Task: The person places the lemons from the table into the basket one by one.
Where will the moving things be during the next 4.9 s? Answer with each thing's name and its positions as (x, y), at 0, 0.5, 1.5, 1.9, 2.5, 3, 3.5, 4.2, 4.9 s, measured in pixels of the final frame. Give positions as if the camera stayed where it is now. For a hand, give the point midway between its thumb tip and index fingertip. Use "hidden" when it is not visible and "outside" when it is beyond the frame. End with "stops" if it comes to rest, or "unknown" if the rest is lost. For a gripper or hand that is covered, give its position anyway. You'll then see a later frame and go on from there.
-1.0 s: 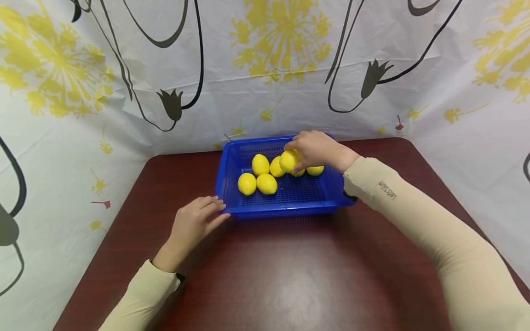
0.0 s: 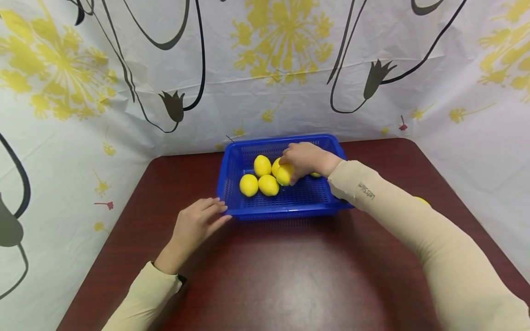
right hand: (289, 175) (289, 175) (288, 180) (289, 181) (290, 175) (294, 161) (310, 152) (357, 153) (397, 172)

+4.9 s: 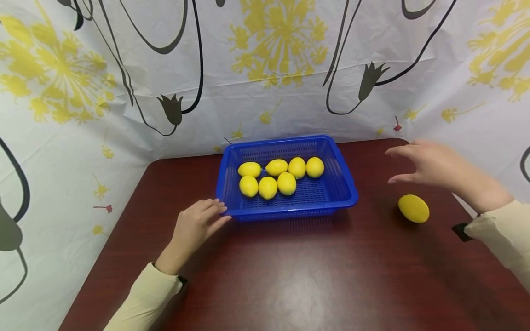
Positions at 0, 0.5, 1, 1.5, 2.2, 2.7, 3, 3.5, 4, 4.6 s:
yellow lemon: (413, 209) (413, 209) (413, 209) (413, 209) (411, 210) (411, 210) (413, 206) (418, 184) (407, 175) (375, 158)
right hand: (393, 171) (405, 184) (411, 200) (412, 206) (410, 208) (411, 209) (412, 204) (415, 185) (406, 176) (375, 159)

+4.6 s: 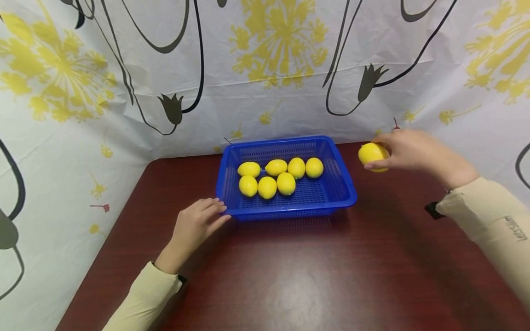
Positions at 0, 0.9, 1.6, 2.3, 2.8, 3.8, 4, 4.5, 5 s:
yellow lemon: (374, 157) (324, 148) (303, 155) (299, 168) (300, 171) (300, 181) stops
right hand: (374, 160) (325, 148) (305, 156) (301, 169) (300, 171) (299, 176) (301, 179) stops

